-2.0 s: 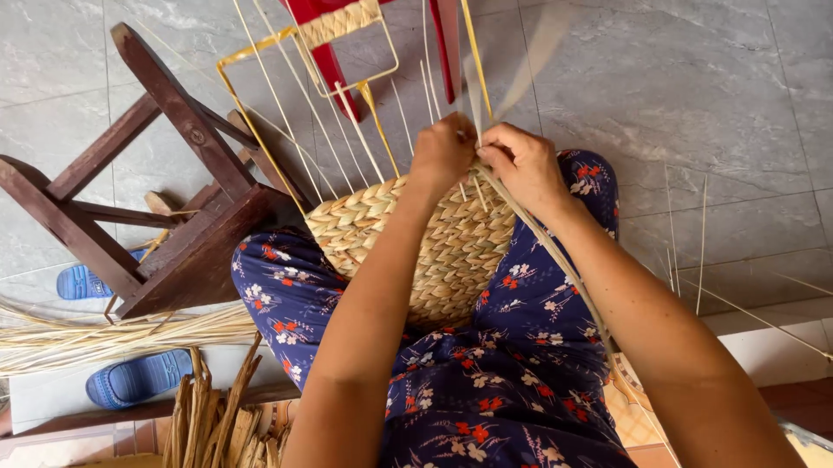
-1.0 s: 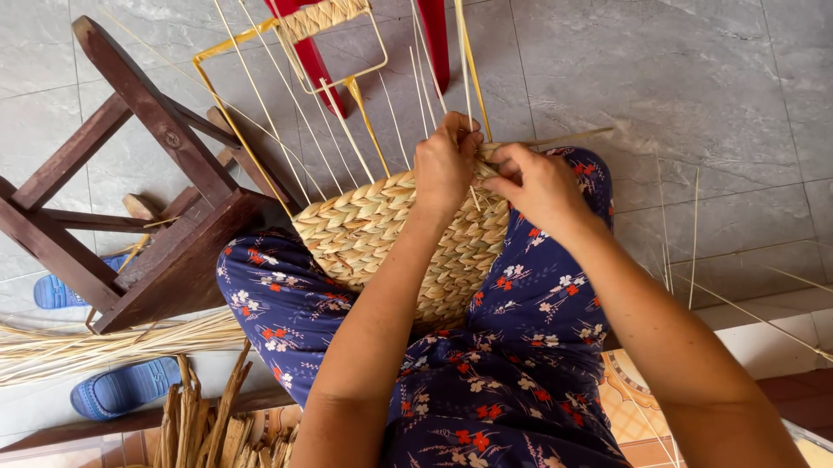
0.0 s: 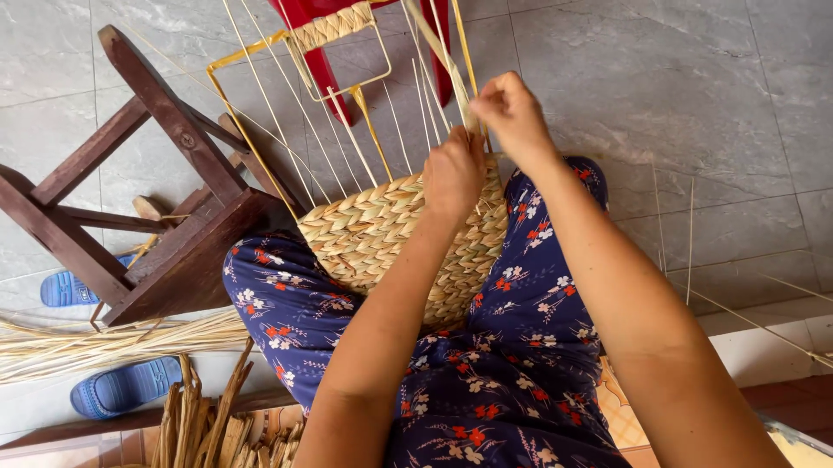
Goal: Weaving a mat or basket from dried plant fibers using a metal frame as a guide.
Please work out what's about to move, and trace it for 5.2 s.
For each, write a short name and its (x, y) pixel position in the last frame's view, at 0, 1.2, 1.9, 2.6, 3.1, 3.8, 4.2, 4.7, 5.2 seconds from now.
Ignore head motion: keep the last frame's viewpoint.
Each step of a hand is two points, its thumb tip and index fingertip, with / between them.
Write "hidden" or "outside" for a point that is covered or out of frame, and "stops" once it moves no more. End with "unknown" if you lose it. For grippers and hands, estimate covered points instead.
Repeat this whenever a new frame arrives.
short dried fiber strand: hidden (503, 139) (447, 77) (448, 129) hidden hidden hidden hidden (417, 153)
tan dried fiber strand: (442, 58) (433, 54) (652, 85) (570, 72) (511, 62) (341, 207) (334, 198) (424, 250) (448, 268)
left hand: (478, 136)/(468, 144) (498, 134)/(488, 129) (486, 148)/(472, 124) (470, 190)/(476, 165) (474, 132)/(471, 127) (503, 194)/(455, 166) (445, 159)/(440, 157) (462, 141)/(460, 140) (464, 152)/(455, 138)
right hand: (473, 103)/(482, 93) (514, 147)/(515, 138) (491, 153)/(487, 137) (498, 144)/(491, 125) (492, 133)/(484, 128) (475, 133)/(473, 124) (467, 158)/(459, 140) (475, 137)/(475, 124) (472, 132)/(468, 132)

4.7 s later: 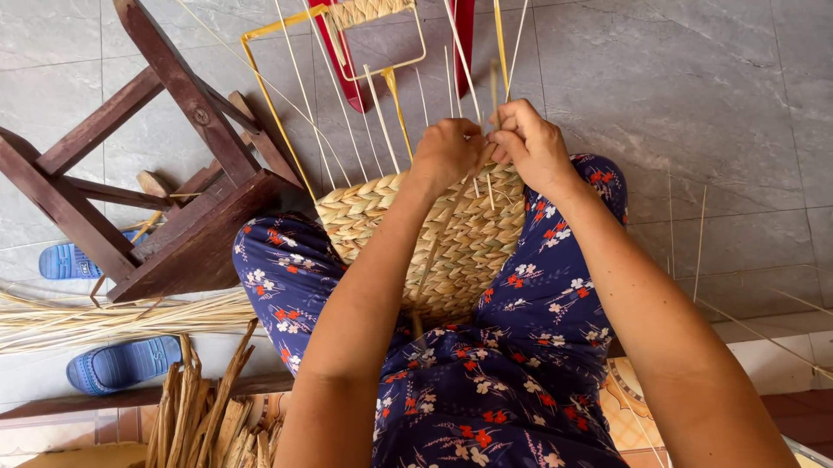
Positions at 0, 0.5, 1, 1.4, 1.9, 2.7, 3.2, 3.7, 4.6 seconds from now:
woven fiber panel on yellow metal frame: (416, 217) (414, 209) (420, 209) (420, 211) (423, 208) (422, 201) (422, 208) stops
short dried fiber strand: hidden (453, 143) (440, 156) (440, 156) (440, 156) (440, 156) (444, 126) (436, 140) hidden
tan dried fiber strand: (436, 244) (460, 264) (457, 262) (456, 261) (462, 265) (459, 259) (495, 265) (461, 271) (511, 77)
long greenish-tan fiber strand: hidden hidden hidden hidden hidden (334, 259) (349, 231) (351, 238) (418, 210)
left hand: (482, 137)/(480, 137) (487, 148)/(477, 134) (403, 182)/(391, 161) (280, 403)/(271, 395) (316, 424)/(299, 424) (446, 184)/(450, 153) (497, 141)/(493, 122) (479, 169)/(482, 138) (473, 135)/(471, 136)
right hand: (497, 134)/(498, 121) (493, 129)/(489, 128) (486, 131)/(494, 125) (500, 126)/(489, 108) (502, 134)/(494, 115) (489, 125)/(497, 121) (511, 151)/(519, 146) (488, 116)/(497, 108) (496, 127)/(495, 115)

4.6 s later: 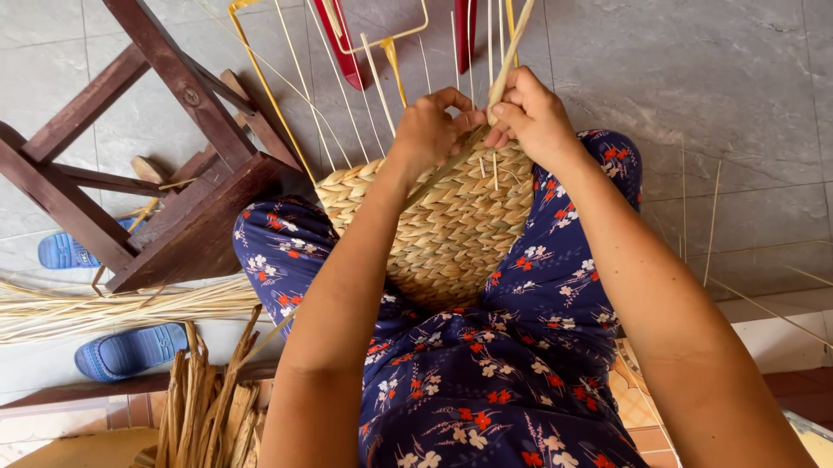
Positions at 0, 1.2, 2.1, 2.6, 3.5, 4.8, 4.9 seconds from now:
tan dried fiber strand: (512, 52) (307, 195) (451, 228) (422, 240) hidden (316, 185) (322, 188)
long greenish-tan fiber strand: (416, 195) (286, 188) (338, 38) (262, 150) (290, 215) (315, 232) (297, 227)
left hand: (473, 115)/(470, 117) (452, 139)/(443, 130) (461, 128)/(454, 124) (439, 145)/(442, 116) (429, 140)/(410, 131) (428, 162)/(422, 154) (425, 163)/(423, 150)
right hand: (496, 106)/(495, 94) (485, 108)/(479, 102) (468, 124)/(472, 111) (464, 125)/(455, 120) (443, 142)/(446, 134) (444, 133)/(443, 126) (446, 133)/(445, 127)

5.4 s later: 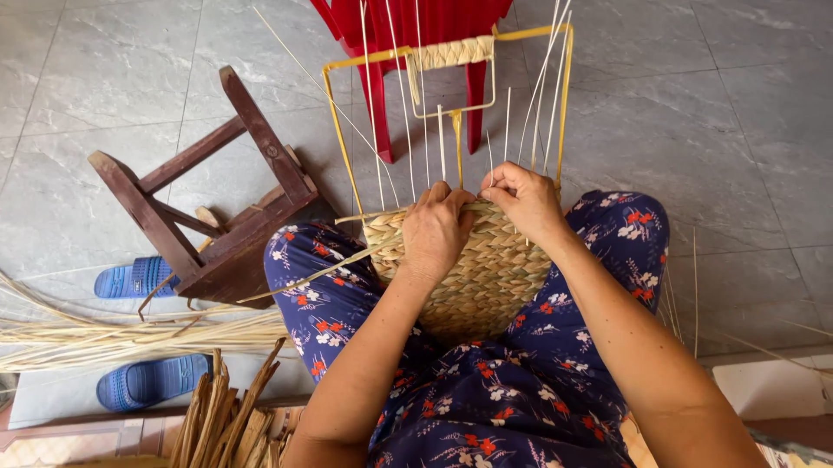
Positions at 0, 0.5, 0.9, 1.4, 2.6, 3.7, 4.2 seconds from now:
woven fiber panel on yellow metal frame: (459, 244) (464, 241) (467, 243) (466, 243) (475, 246) stops
tan dried fiber strand: (364, 216) (367, 214) (333, 236) (424, 99) (438, 183) (445, 162) (466, 166)
long greenish-tan fiber strand: (341, 264) (337, 248) (348, 247) (363, 246) (444, 230) (408, 267) hidden
left hand: (470, 214)/(469, 200) (458, 215)/(463, 199) (452, 210)/(458, 198) (461, 214)/(459, 201) (429, 253)/(422, 245) (383, 269)/(376, 263) (476, 216)/(476, 204)

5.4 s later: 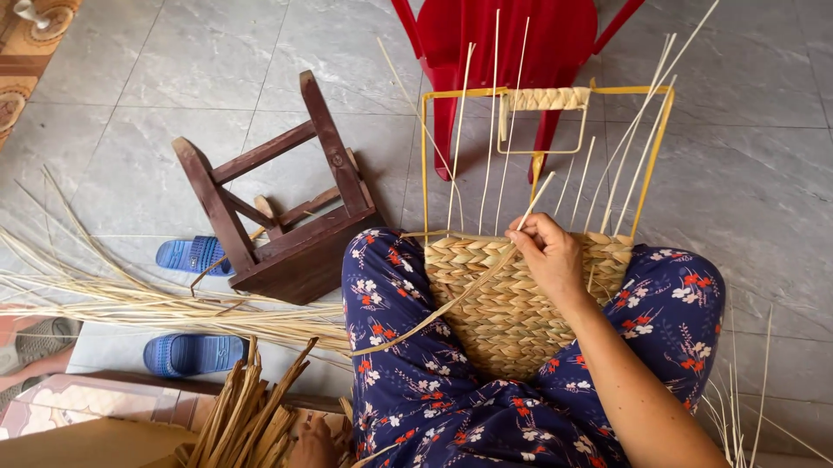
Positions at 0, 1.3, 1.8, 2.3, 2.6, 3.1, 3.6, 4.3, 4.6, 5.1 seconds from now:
long greenish-tan fiber strand: (429, 316) (483, 288) (487, 289) (363, 270) (433, 180) (484, 194) (404, 237) (372, 241) (386, 260) (470, 264)
long pale kinked fiber strand: hidden (365, 262) (363, 253) (350, 248) (363, 236) (370, 270) (365, 272) (355, 187) (422, 107) (350, 243)
left hand: (343, 444)/(320, 428) (512, 239)/(520, 225) (515, 236)/(509, 231) (481, 248)/(488, 225) (510, 230)/(490, 223) (519, 234)/(511, 241) (495, 250)/(490, 222) (493, 234)/(483, 223) (494, 219)/(498, 219) (451, 234)/(457, 227)
right hand: (513, 234)/(514, 230) (535, 250)/(538, 244) (524, 241)/(528, 238) (517, 228)/(515, 219) (508, 224)/(513, 219) (515, 224)/(509, 216) (507, 225)/(510, 218) (491, 230)/(498, 225) (508, 219)/(510, 213) (491, 222)/(492, 215)

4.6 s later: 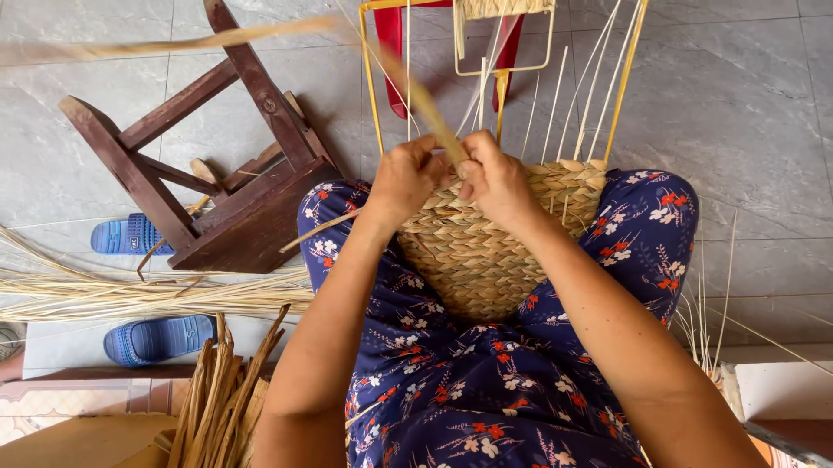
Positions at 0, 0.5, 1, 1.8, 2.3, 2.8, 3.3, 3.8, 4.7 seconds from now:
long greenish-tan fiber strand: (332, 224) (426, 216) (309, 232) (386, 161) (327, 209) (327, 158) (327, 108) hidden hidden
long pale kinked fiber strand: (345, 32) (285, 210) (283, 226) (301, 302) (301, 304) (246, 213) (471, 51) (278, 225) (382, 232)
left hand: (447, 163)/(451, 162) (400, 186)/(406, 177) (423, 193)/(404, 178) (455, 203)/(453, 191) (430, 218)/(420, 176) (407, 187)/(386, 161) (401, 152)/(409, 162) (413, 215)/(402, 178) (381, 145)/(387, 137)
right hand: (462, 161)/(464, 153) (444, 167)/(445, 158) (437, 184)/(437, 166) (430, 172)/(427, 165) (429, 162)/(435, 157) (410, 180)/(414, 173) (423, 170)/(421, 167) (415, 170)/(414, 160) (402, 160)/(411, 150)

